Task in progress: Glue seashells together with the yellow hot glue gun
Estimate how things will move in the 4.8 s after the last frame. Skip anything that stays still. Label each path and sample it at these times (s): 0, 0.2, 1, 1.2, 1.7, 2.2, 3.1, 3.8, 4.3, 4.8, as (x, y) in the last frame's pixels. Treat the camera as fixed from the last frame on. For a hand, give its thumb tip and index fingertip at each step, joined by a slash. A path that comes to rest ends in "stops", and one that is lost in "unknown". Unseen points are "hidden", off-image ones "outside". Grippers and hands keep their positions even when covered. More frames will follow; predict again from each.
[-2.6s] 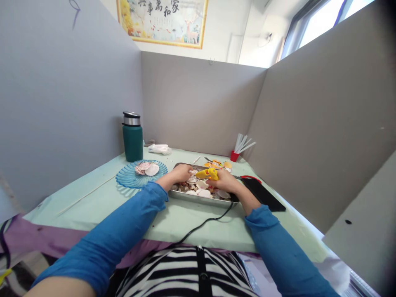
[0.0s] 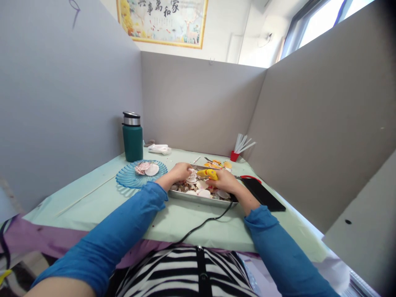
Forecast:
yellow hot glue gun: (210, 174) (209, 176) (207, 184) (207, 184) (207, 184) (207, 184) (210, 164) (215, 155) stops
glued white and pink seashell cluster: (192, 176) (192, 174) (196, 167) (199, 167) (198, 167) (193, 167) (191, 169) (203, 171) (205, 168) (203, 171)
left hand: (190, 171)/(193, 171) (191, 170)/(193, 169) (200, 164)/(200, 163) (202, 166)/(202, 165) (201, 166)/(203, 166) (196, 166)/(197, 165) (190, 167)/(191, 165) (201, 174)/(207, 166) (205, 171)/(204, 163) (206, 170)/(205, 165)
right hand: (208, 181)/(208, 179) (205, 185)/(210, 182) (202, 170)/(205, 172) (201, 170)/(204, 172) (202, 170)/(205, 174) (208, 178)/(210, 179) (213, 168)/(212, 163) (207, 167)/(209, 164) stops

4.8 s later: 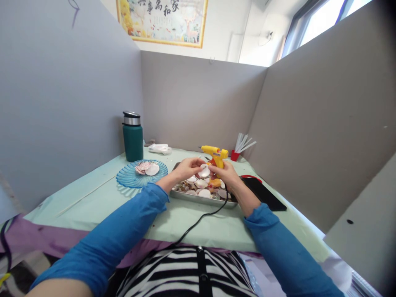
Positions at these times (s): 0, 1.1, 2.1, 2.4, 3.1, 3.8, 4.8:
yellow hot glue gun: (216, 154) (213, 159) (212, 157) (213, 157) (213, 160) (210, 166) (210, 166)
glued white and pink seashell cluster: (204, 171) (197, 177) stops
small pale seashell: hidden hidden (205, 170) (205, 170) (195, 160) stops
left hand: (207, 170)/(206, 165) (192, 173)/(196, 173) (206, 172)/(205, 171) (207, 171)/(205, 170) (196, 160)/(194, 161) stops

